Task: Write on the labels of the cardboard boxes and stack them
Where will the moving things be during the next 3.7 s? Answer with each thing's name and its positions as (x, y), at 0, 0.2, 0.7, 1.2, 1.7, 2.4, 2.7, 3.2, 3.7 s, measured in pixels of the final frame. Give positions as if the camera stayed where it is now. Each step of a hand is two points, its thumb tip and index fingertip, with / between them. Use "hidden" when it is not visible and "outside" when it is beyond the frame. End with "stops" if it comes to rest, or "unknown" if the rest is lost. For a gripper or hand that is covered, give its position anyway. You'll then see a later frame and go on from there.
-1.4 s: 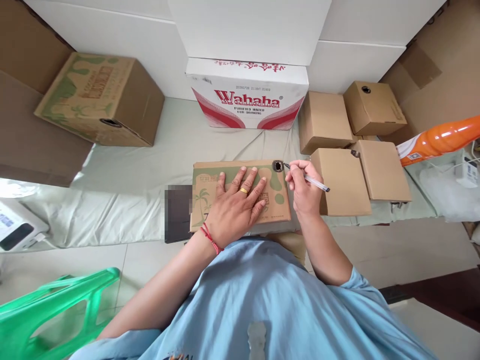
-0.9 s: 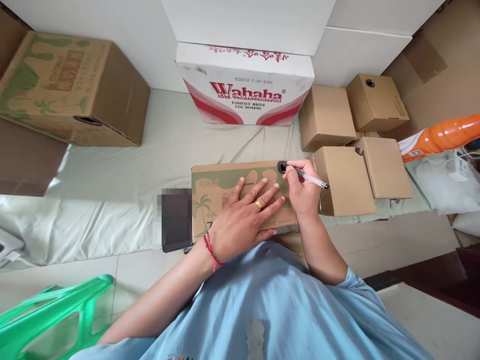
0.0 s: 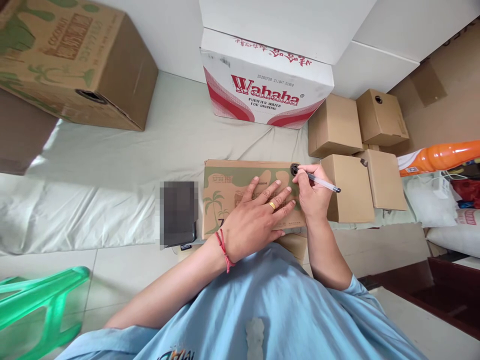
clear pen with black tip: (318, 180) (320, 182) (323, 184) (327, 184) (325, 181) (322, 180) (319, 179) (321, 179) (332, 198)
right hand: (301, 170)/(298, 171) (301, 172)/(298, 172) (304, 176)/(301, 177) (309, 178)/(306, 180) (310, 171)/(309, 170) (307, 171)/(305, 170) (302, 168)/(300, 168) (306, 168)/(303, 168) (325, 185)/(320, 178)

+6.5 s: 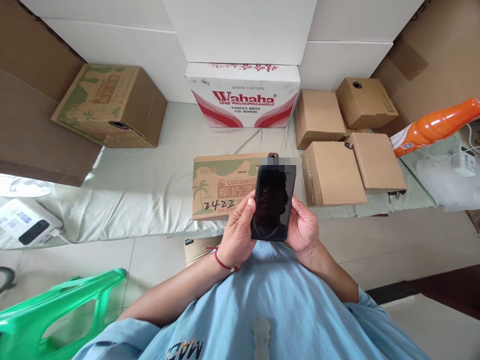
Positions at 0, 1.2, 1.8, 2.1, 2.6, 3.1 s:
black smartphone: (273, 202) (271, 201) (138, 204) (150, 205) (163, 205) (163, 205)
coconut-print cardboard box marked 2422: (239, 186) (239, 186) (239, 186) (239, 186) (239, 186) (229, 193)
left hand: (256, 196)/(264, 188) (248, 197)/(260, 189) (121, 201)/(131, 205) unknown
right hand: (289, 198)/(282, 195) (286, 196)/(284, 186) (314, 188)/(308, 194) (307, 193)/(302, 198) (294, 186)/(283, 188) (269, 203)/(272, 181)

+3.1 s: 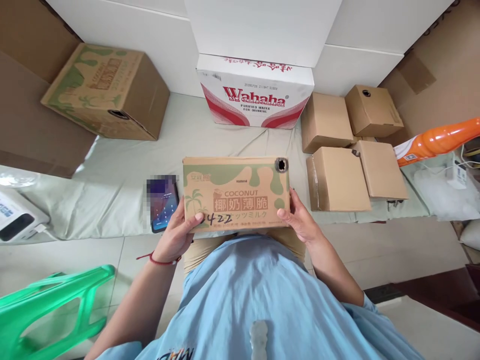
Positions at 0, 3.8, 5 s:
coconut-print cardboard box marked 2422: (236, 194) (361, 92) (361, 92)
coconut-print cardboard box: (107, 92) (107, 92) (237, 149)
left hand: (203, 211)/(203, 190) (146, 118)/(142, 129) (195, 147)/(189, 156)
right hand: (281, 208)/(280, 185) (358, 221)/(356, 221) (316, 206)/(312, 206)

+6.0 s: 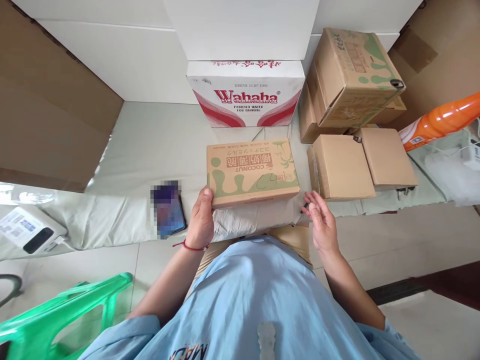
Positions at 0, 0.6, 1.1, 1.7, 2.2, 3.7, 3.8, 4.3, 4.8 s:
coconut-print cardboard box: (251, 172) (260, 178) (266, 175) (251, 177) (241, 174) (252, 172) (259, 170) (260, 171) (224, 171)
left hand: (206, 188)/(219, 181) (200, 209)/(219, 197) (203, 223)/(221, 200) (213, 204)/(214, 194) (186, 204)/(194, 202) (189, 210)/(200, 199) (198, 220)/(207, 199) (206, 231)/(210, 206) (164, 213)/(173, 211)
right hand: (310, 205)/(312, 190) (308, 189)/(305, 188) (319, 190)/(316, 193) (296, 206)/(296, 187) (272, 238)/(274, 204) (296, 201)/(297, 186) (299, 197)/(301, 186) (302, 198)/(305, 189) (281, 219)/(278, 189)

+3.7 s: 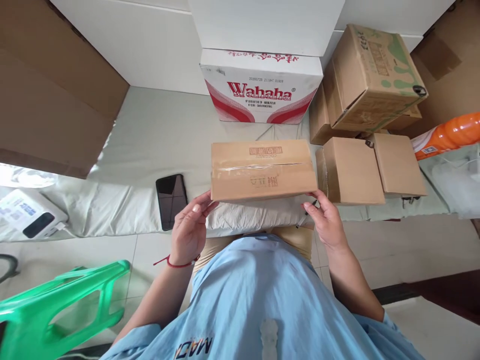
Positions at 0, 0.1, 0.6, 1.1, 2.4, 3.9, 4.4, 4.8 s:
coconut-print cardboard box: (263, 171) (271, 169) (271, 170) (235, 168) (256, 197) (264, 202) (277, 190) (240, 162)
left hand: (198, 205)/(208, 194) (207, 216)/(216, 195) (215, 229)/(221, 204) (171, 206)/(179, 205) (186, 205)/(202, 201) (227, 159)/(220, 169) unknown
right hand: (305, 203)/(305, 188) (307, 199)/(309, 188) (310, 201)/(313, 192) (290, 221)/(290, 191) (320, 204)/(308, 196) (330, 231)/(327, 204) (312, 225)/(308, 196) (321, 205)/(309, 200)

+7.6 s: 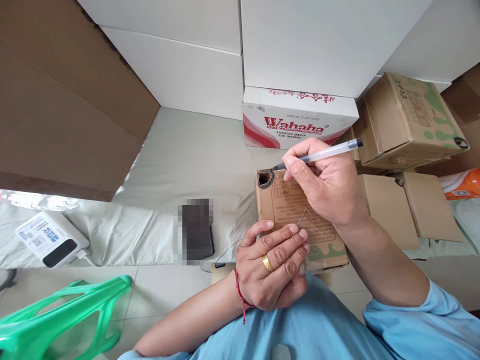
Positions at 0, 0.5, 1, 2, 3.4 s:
clear pen with black tip: (317, 155) (305, 161) (318, 155) (390, 221) hidden
black smartphone: (197, 230) (197, 230) (197, 230) (198, 227) (218, 245)
left hand: (292, 261)/(310, 249) (292, 261)/(310, 250) (292, 261)/(309, 250) (217, 238)/(182, 227) (225, 245)/(216, 240)
right hand: (282, 157)/(286, 169) (273, 164)/(276, 171) (286, 161)/(289, 171) (373, 212)/(369, 206) unknown

